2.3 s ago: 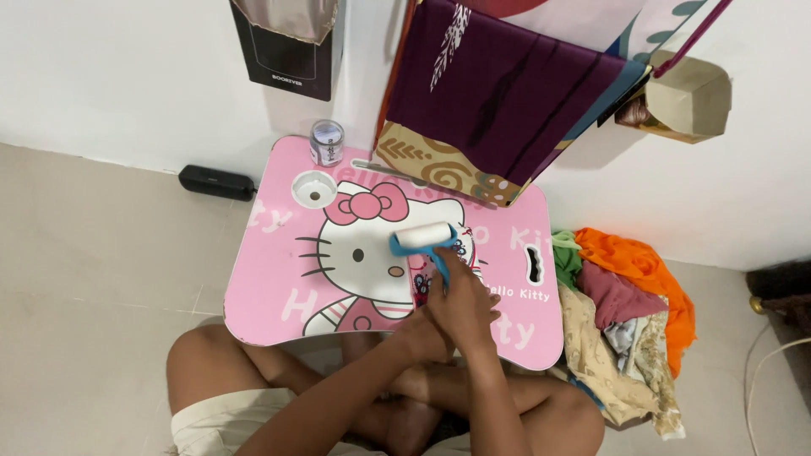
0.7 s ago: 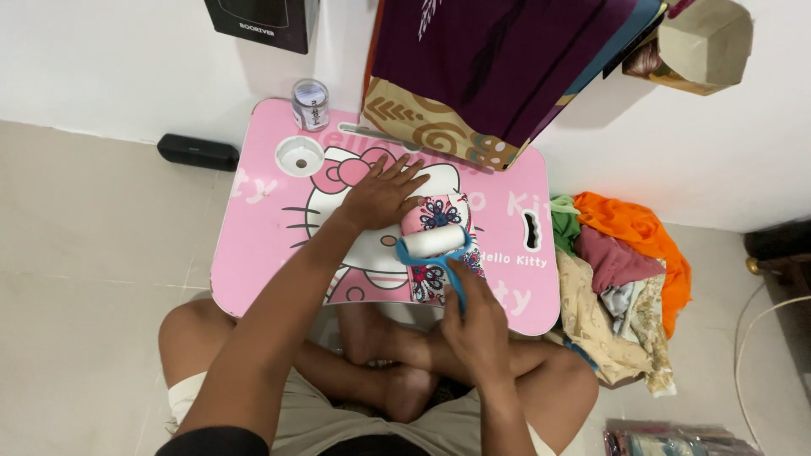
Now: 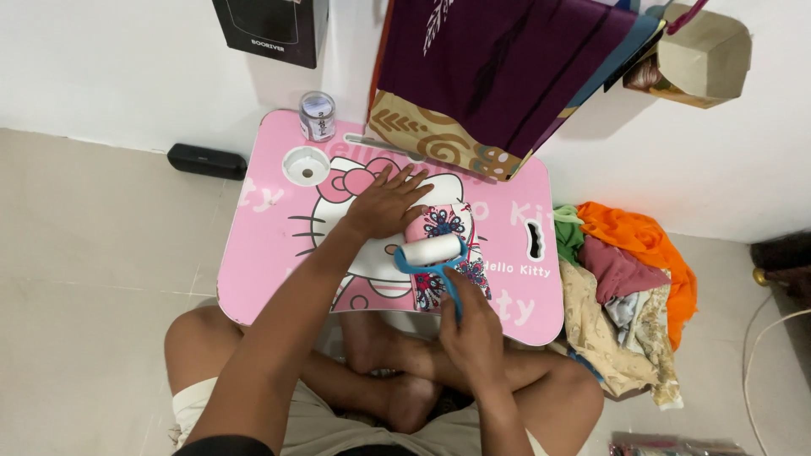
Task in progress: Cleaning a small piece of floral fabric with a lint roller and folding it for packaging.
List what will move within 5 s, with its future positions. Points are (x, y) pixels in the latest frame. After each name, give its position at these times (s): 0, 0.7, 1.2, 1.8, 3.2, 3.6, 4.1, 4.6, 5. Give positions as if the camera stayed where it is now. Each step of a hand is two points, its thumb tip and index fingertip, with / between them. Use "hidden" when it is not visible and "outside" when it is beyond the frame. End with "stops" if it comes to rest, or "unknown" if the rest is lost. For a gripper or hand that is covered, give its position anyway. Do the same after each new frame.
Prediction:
blue lint roller with white roll: (436, 265) (484, 270) (538, 304) (480, 227) (426, 228) (433, 263) (440, 247) (422, 224) (462, 254)
left hand: (424, 211)/(428, 185) (426, 207)/(431, 183) (432, 227)/(434, 194) (431, 321)/(435, 278) (410, 318)/(424, 297) (407, 317)/(421, 297) (411, 316)/(421, 295) (411, 322)/(421, 296) (456, 337)/(475, 289)
right hand: (447, 304)/(449, 273) (497, 308)/(499, 278) (546, 353)/(553, 321) (487, 256)/(486, 231) (435, 262)/(435, 233) (443, 296)/(446, 266) (452, 285)/(454, 254) (437, 259)/(436, 230) (478, 285)/(478, 255)

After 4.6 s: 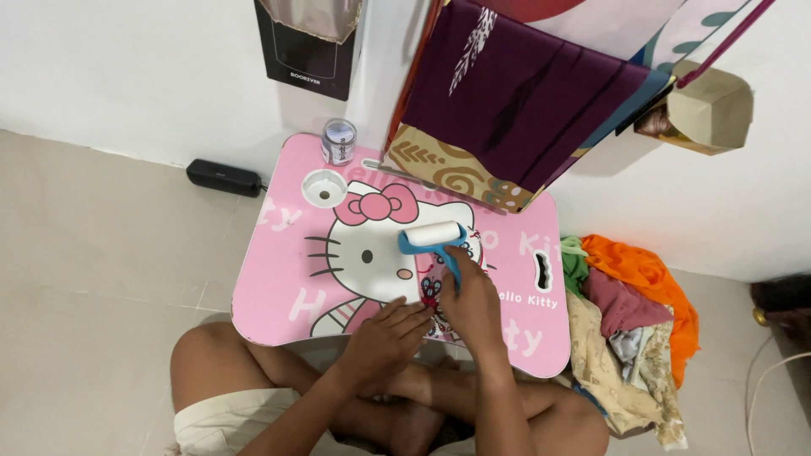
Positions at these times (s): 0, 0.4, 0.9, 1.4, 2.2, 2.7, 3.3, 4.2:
blue lint roller with white roll: (437, 247) (475, 277) (462, 236) (468, 290) (487, 284) (488, 308) (483, 349) (717, 117)
pink floral fabric: (440, 279) (440, 279) (440, 279) (440, 279) (440, 279) (466, 277) (475, 278) (453, 275)
left hand: (423, 343)/(434, 317) (466, 360)/(486, 312) (465, 370)/(486, 313) (450, 237)/(463, 215) (451, 242)/(467, 225) (452, 242)/(468, 226) (455, 239)/(473, 224) (444, 227)/(446, 206)
right hand: (452, 282)/(450, 253) (491, 308)/(490, 278) (475, 268)/(478, 243) (478, 330)/(480, 297) (496, 324)/(500, 295) (498, 349)/(499, 319) (499, 402)/(499, 359) (699, 159)/(726, 129)

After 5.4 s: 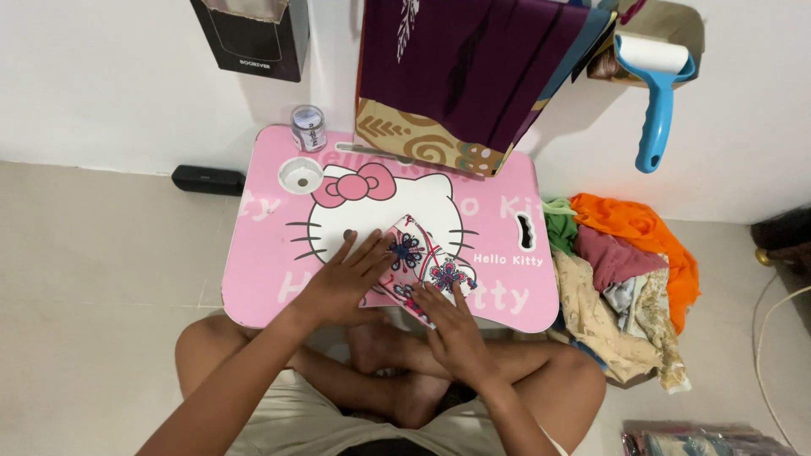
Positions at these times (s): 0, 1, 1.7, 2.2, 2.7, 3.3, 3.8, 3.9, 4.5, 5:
blue lint roller with white roll: (659, 79) (659, 79) (659, 79) (659, 79) (659, 79) (651, 69) (415, 236) (393, 254) (399, 239) (389, 218)
pink floral fabric: (421, 269) (421, 259) (426, 253) (426, 253) (393, 244) stops
left hand: (382, 316)/(391, 256) (388, 225)/(385, 214) (418, 263)/(407, 225) (415, 256)/(403, 213) (484, 283)/(463, 234) (478, 283)/(456, 236) (475, 288)/(455, 238) (470, 290)/(450, 243) (472, 289)/(452, 258) (477, 296)/(462, 269)
right hand: (431, 330)/(413, 293) (462, 238)/(456, 222) (435, 265)/(453, 237) (474, 287)/(488, 259) (594, 250)/(602, 229) (640, 112)/(661, 78) (445, 259)/(431, 242) (423, 269)/(407, 253) (426, 254)/(407, 238) (422, 238)/(400, 219)

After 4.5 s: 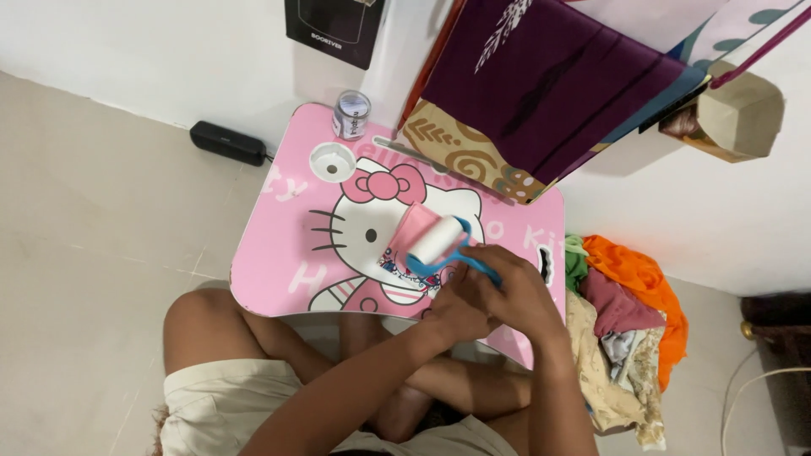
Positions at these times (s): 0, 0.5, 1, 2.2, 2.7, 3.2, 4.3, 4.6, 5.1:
blue lint roller with white roll: (451, 253) (441, 228) (485, 266) (495, 299) (495, 278) (460, 274) (506, 295) (557, 291) (486, 269)
pink floral fabric: (423, 253) (423, 253) (423, 253) (423, 253) (423, 253) (423, 253) (423, 253) (449, 259) (443, 263)
left hand: (511, 319)/(491, 281) (504, 323)/(490, 290) (430, 237)/(437, 213) (422, 240)/(429, 215) (421, 240)/(429, 215) (421, 239)/(428, 214) (422, 238)/(429, 213) (433, 257)/(418, 215) (474, 343)/(484, 308)
right hand: (474, 274)/(457, 253) (469, 256)/(451, 232) (508, 290)/(496, 268) (524, 320)/(503, 303) (523, 297)/(505, 283) (490, 296)/(470, 279) (530, 320)/(518, 299) (563, 329)/(571, 302) (487, 298)/(495, 274)

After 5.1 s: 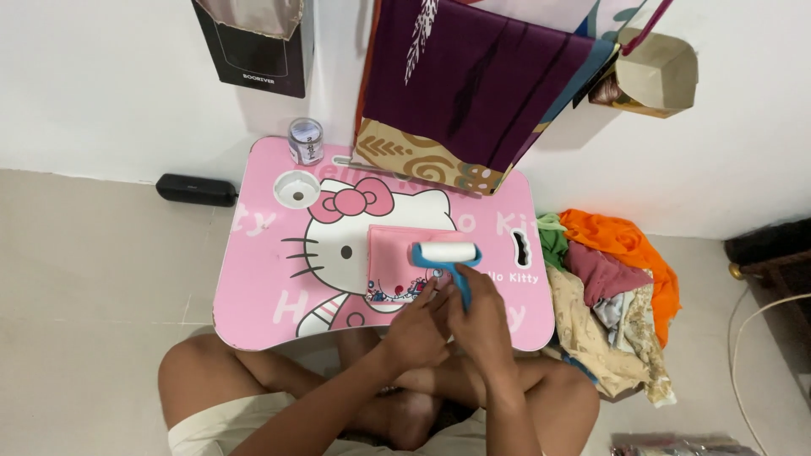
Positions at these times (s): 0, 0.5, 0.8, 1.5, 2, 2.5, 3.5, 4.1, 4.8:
blue lint roller with white roll: (450, 265) (429, 249) (401, 247) (637, 173) (669, 94) (663, 106) stops
pink floral fabric: (409, 267) (413, 265) (413, 265) (413, 265) (413, 265) (413, 265) (422, 244) (420, 278) (418, 281)
left hand: (457, 339)/(460, 303) (447, 344)/(452, 304) (438, 336)/(430, 293) (423, 282)/(429, 267) (416, 317)/(425, 286) (390, 264)/(375, 219) (381, 229)/(379, 216) (370, 297)/(374, 281) (369, 296)/(372, 284)
right hand: (456, 293)/(460, 268) (435, 281)/(438, 252) (403, 276)/(407, 251) (612, 213)/(636, 187) (656, 129)/(673, 107) (491, 247)/(494, 229) (465, 237)/(467, 226) (449, 313)/(457, 308) (462, 311)/(462, 292)

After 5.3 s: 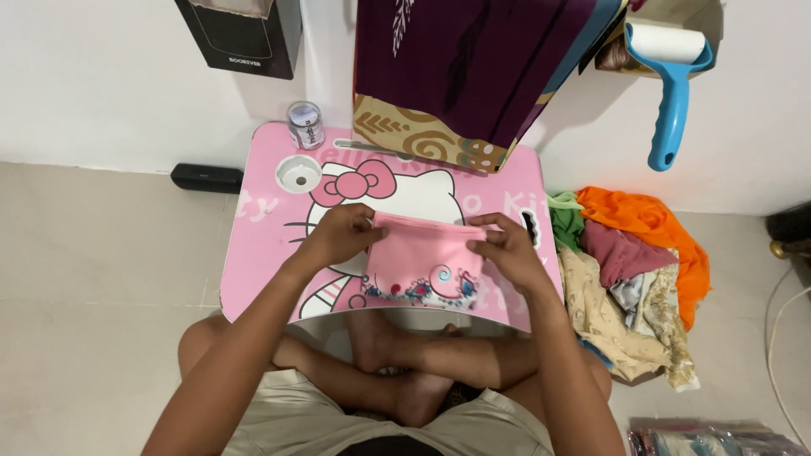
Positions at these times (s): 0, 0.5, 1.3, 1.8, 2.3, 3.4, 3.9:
left hand: (381, 234)/(376, 225) (383, 249)/(374, 206) (304, 123)/(301, 116) (303, 112)/(299, 108) (288, 106)/(293, 100) (435, 303)/(432, 294) (410, 311)/(412, 300)
right hand: (472, 246)/(473, 224) (452, 256)/(467, 227) (480, 255)/(490, 235) (478, 256)/(488, 234) (480, 256)/(488, 235) (447, 242)/(442, 232) (443, 236)/(437, 228)

